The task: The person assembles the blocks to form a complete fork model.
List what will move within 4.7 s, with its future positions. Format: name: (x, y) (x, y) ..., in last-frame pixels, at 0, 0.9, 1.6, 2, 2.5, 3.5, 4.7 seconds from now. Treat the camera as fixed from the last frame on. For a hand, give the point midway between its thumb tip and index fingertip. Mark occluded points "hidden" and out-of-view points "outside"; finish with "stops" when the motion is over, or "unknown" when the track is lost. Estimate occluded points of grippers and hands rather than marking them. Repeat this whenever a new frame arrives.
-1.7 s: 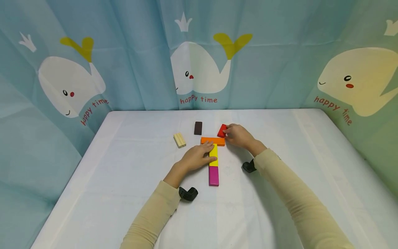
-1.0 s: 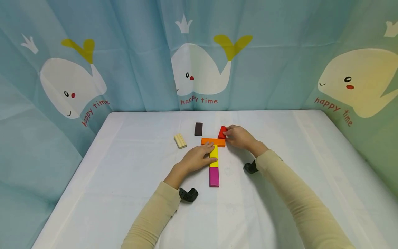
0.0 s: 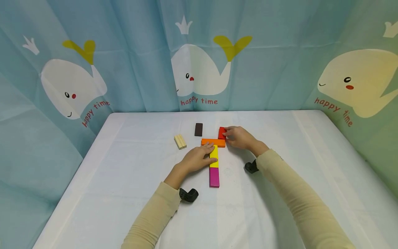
dark brown block: (198, 129) (198, 129) (198, 129) (198, 129) (198, 129) (200, 130) (208, 129)
left hand: (224, 154) (224, 154) (221, 150) (213, 141) (208, 132) (208, 131) (217, 131)
right hand: (232, 138) (232, 139) (233, 136) (232, 138) (224, 148) (222, 154) (222, 156)

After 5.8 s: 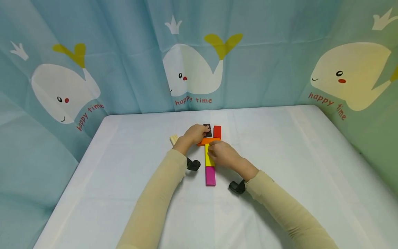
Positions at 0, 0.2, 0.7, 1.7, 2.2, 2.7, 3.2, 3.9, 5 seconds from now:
left hand: (216, 132) (216, 132) (217, 133) (217, 133) (217, 134) (218, 135) (217, 132) (202, 132) (183, 142)

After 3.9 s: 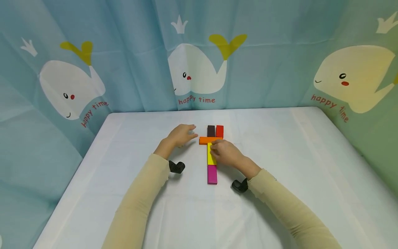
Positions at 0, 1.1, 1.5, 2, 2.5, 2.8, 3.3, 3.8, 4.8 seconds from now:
pale wooden block: hidden (179, 140) (181, 139) (183, 138) (185, 137) (187, 136) (191, 133) (194, 132) (196, 132)
left hand: (204, 131) (186, 141) (189, 141) (188, 144) (190, 142) (192, 141) (196, 139) (201, 136) (200, 138)

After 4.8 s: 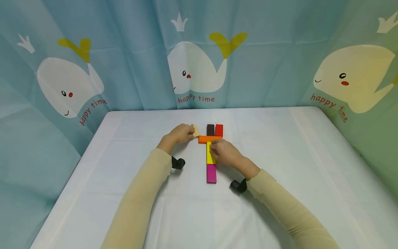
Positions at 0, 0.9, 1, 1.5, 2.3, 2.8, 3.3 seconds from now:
right hand: (218, 150) (218, 151) (218, 151) (218, 150) (219, 152) (219, 153) (224, 143)

